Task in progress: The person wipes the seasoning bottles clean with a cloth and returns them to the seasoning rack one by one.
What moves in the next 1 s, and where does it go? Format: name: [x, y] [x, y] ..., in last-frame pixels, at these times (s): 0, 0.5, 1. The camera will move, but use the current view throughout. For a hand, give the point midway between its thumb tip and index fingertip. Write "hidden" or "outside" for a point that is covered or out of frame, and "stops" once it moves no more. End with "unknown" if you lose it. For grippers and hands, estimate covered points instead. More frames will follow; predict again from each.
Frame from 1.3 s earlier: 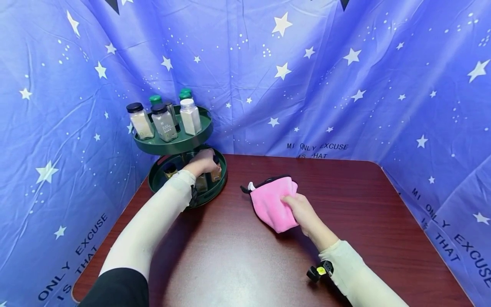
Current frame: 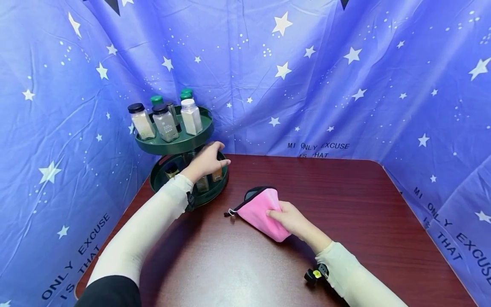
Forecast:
pink cloth with black trim: [262, 212] [260, 217] [257, 223]
left hand: [233, 154] [242, 159] [248, 174]
right hand: [274, 215] [270, 222] [266, 230]

